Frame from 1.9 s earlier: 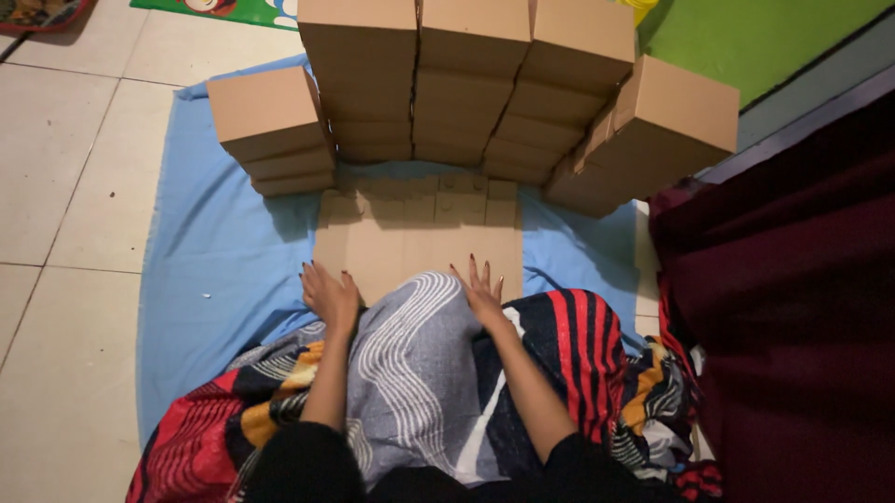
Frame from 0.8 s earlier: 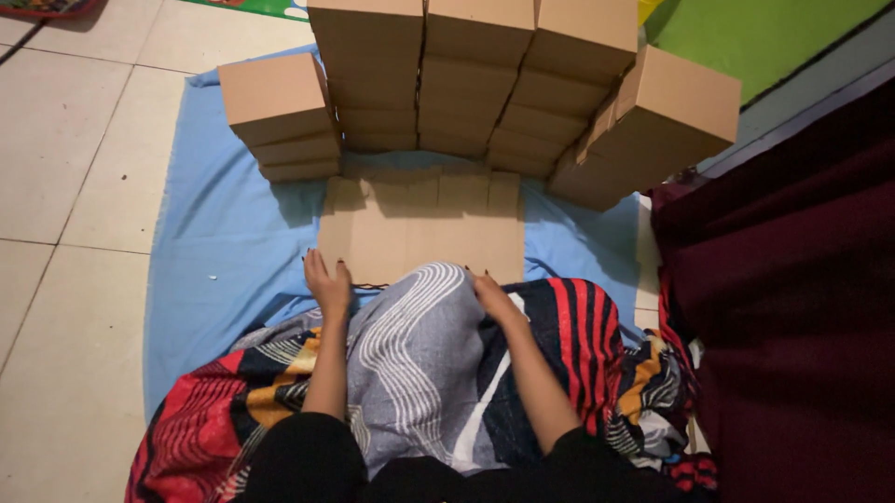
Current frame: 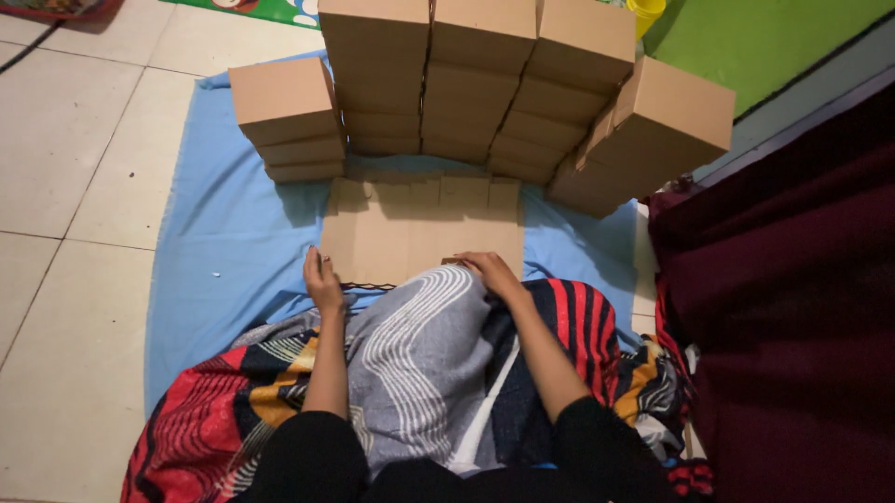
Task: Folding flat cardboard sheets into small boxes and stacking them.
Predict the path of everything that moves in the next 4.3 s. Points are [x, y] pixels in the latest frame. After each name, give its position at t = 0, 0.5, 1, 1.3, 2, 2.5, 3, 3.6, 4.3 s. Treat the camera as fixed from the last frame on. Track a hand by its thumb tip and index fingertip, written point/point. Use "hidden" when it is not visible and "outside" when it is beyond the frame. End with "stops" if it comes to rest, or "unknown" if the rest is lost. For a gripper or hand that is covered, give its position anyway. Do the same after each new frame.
brown die-cut cardboard box sheet: [422, 235] [420, 235] [472, 196] [471, 228] [450, 271] stops
left hand: [330, 257]/[316, 246] [320, 262]/[304, 253] [354, 255]/[355, 247] [403, 261]/[415, 246] [399, 292]/[404, 280] [422, 319]/[409, 308] [413, 346]/[411, 359] [416, 350]/[426, 357] [412, 347]/[419, 344]
right hand: [464, 263]/[453, 259] [495, 217]/[479, 203] [550, 191]/[543, 178] [448, 290]/[444, 282] [428, 355]/[415, 339] [468, 380]/[442, 340] [474, 363]/[467, 351] [477, 358]/[478, 355] [457, 335]/[462, 338]

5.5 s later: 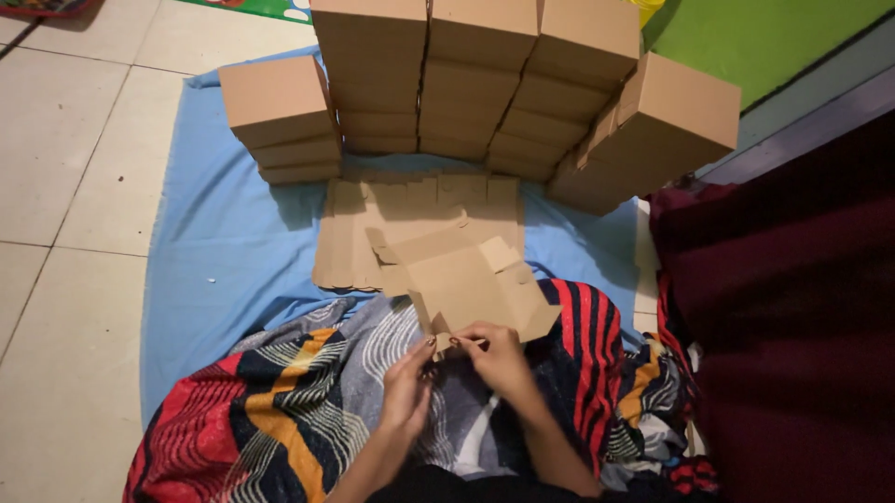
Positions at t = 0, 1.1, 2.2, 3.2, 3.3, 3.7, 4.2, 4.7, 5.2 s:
brown die-cut cardboard box sheet: [452, 277] [450, 278] [456, 281] [417, 287] [418, 287] [425, 291] [429, 291] stops
left hand: [428, 352]/[434, 339] [442, 352]/[439, 344] [400, 338]/[388, 309] [469, 358]/[472, 344] [459, 351]/[464, 330] [469, 348]/[468, 344] [466, 366]/[476, 334] [468, 359]/[476, 336] [477, 355]/[480, 337]
right hand: [461, 344]/[456, 339] [465, 356]/[456, 335] [543, 310]/[550, 292] [488, 340]/[480, 340] [489, 340]/[485, 341] [494, 344]/[489, 345] stops

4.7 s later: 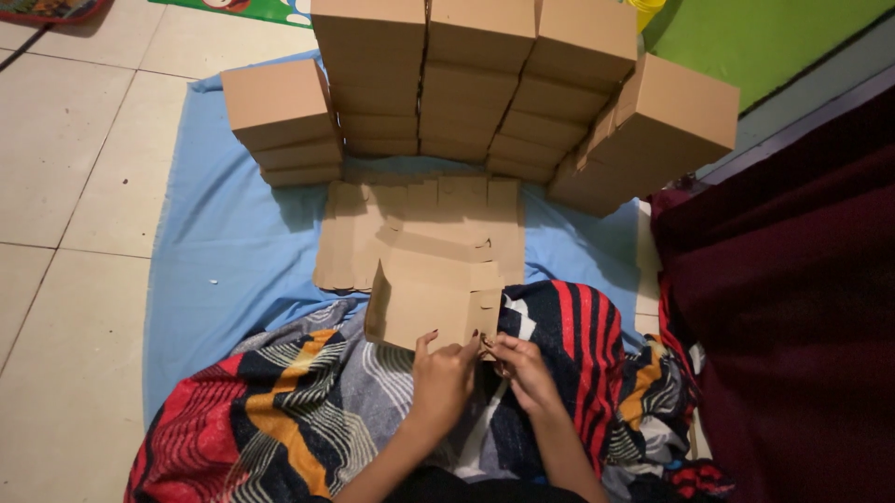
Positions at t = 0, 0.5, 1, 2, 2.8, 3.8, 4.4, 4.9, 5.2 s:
brown die-cut cardboard box sheet: [432, 291] [436, 292] [434, 292] [434, 291] [437, 289] [446, 305] [456, 313] stops
left hand: [469, 359]/[477, 336] [477, 354]/[480, 336] [475, 350]/[475, 335] [473, 351]/[473, 336] [481, 358]/[474, 337] [487, 377]/[479, 374] [497, 391]/[484, 386] stops
right hand: [492, 350]/[486, 346] [495, 349]/[488, 345] [496, 348]/[486, 345] [490, 348]/[485, 346] [484, 342]/[484, 342] [506, 319]/[493, 307] [509, 321]/[499, 311] [510, 326]/[499, 321] [506, 327]/[497, 324]

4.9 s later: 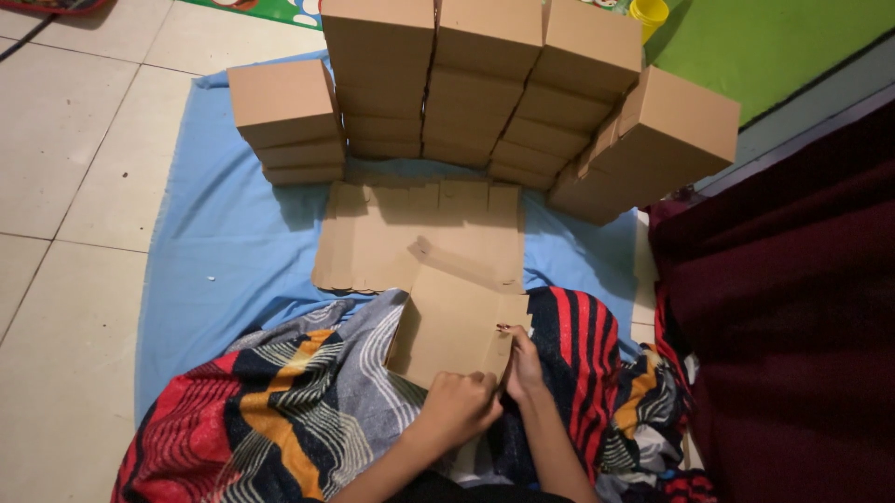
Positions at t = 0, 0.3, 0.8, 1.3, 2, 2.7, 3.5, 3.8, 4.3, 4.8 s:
left hand: [493, 395]/[480, 391] [495, 394]/[481, 392] [495, 392]/[480, 391] [497, 393]/[479, 390] [497, 392]/[496, 358] [494, 397]/[504, 352] [493, 395]/[498, 342] [494, 397]/[505, 349] [493, 395]/[496, 341] [493, 395]/[496, 341]
right hand: [509, 331]/[498, 326] [505, 331]/[496, 328] [513, 329]/[503, 321] [538, 324]/[509, 314] [537, 322]/[509, 312] [528, 333]/[522, 330] [523, 333]/[516, 325] [524, 335]/[519, 329] [521, 335]/[510, 327] [521, 335]/[504, 323]

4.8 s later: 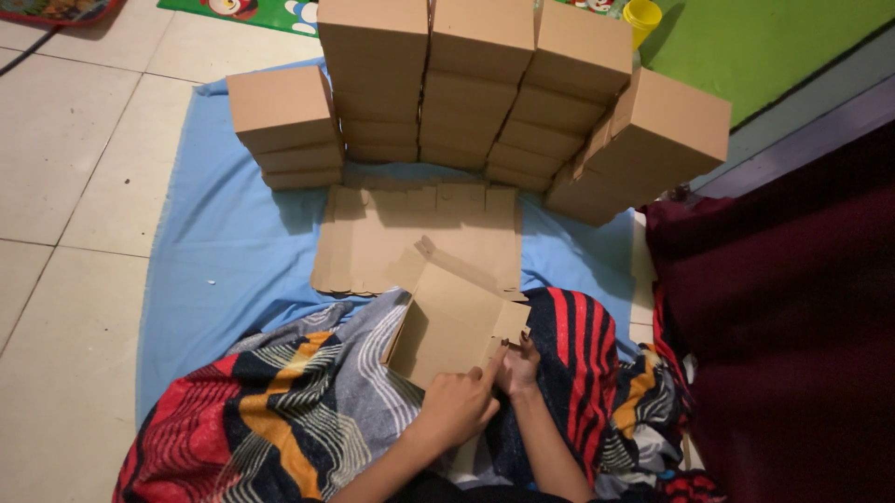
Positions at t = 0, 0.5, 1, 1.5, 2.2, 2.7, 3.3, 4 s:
left hand: [491, 397]/[494, 342] [491, 396]/[494, 343] [490, 396]/[494, 344] [491, 396]/[493, 345] [491, 397]/[495, 345] [492, 397]/[495, 345] [494, 396]/[490, 336] [475, 337]/[467, 317]
right hand: [520, 337]/[503, 325] [519, 337]/[509, 329] [519, 335]/[511, 330] [518, 335]/[512, 331] [518, 335]/[515, 329] [518, 334]/[510, 331] [515, 336]/[504, 325] [493, 347]/[499, 311]

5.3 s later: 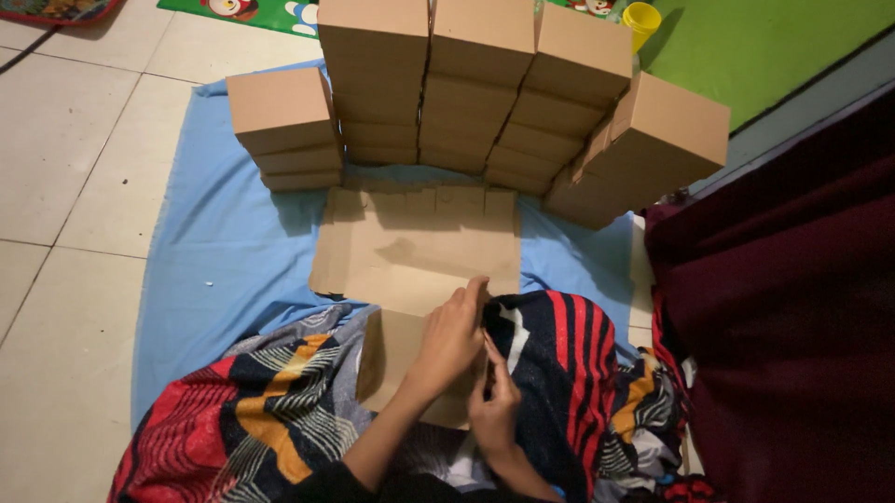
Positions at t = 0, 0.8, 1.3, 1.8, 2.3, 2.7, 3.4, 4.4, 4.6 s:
brown die-cut cardboard box sheet: [424, 324] [451, 296] [448, 296] [444, 297] [437, 298] [444, 297] [479, 297] [518, 323] [517, 328]
left hand: [476, 317]/[482, 280] [482, 355]/[479, 337] [473, 359]/[470, 340] [478, 353]/[473, 336] [471, 351]/[465, 345] [474, 364]/[467, 360] [424, 315]/[406, 290] [474, 346]/[460, 307] [469, 346]/[466, 309]
right hand: [474, 376]/[487, 338] [495, 355]/[489, 367] [491, 351]/[484, 344] [491, 349]/[484, 347] [490, 347]/[483, 343] [481, 350]/[481, 332] [524, 345]/[523, 314] [474, 308]/[466, 289] [471, 305]/[471, 304]

